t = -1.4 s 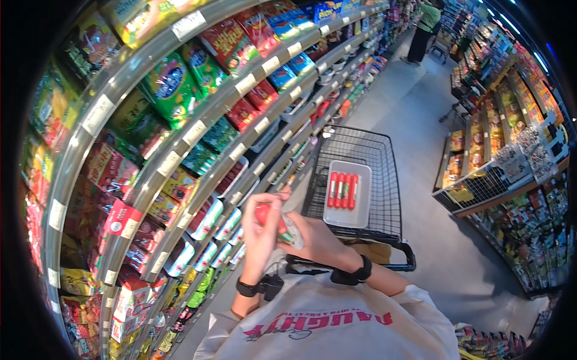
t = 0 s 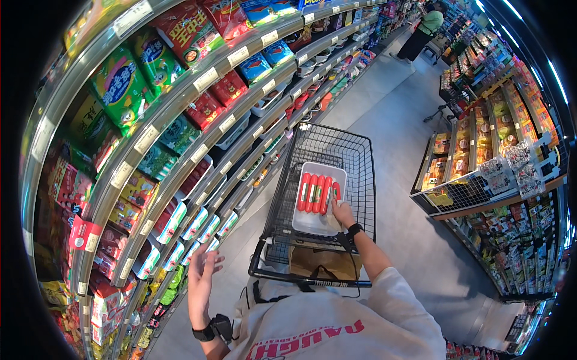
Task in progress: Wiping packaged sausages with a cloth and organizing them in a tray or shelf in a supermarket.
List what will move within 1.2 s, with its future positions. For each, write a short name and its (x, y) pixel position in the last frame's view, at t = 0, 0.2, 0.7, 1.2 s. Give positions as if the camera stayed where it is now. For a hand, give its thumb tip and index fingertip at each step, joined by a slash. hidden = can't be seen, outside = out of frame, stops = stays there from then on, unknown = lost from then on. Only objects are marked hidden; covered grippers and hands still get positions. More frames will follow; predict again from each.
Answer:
right hand: (329, 200)/(335, 210) (335, 204)/(344, 207) (327, 200)/(327, 198) (322, 201)/(325, 197)

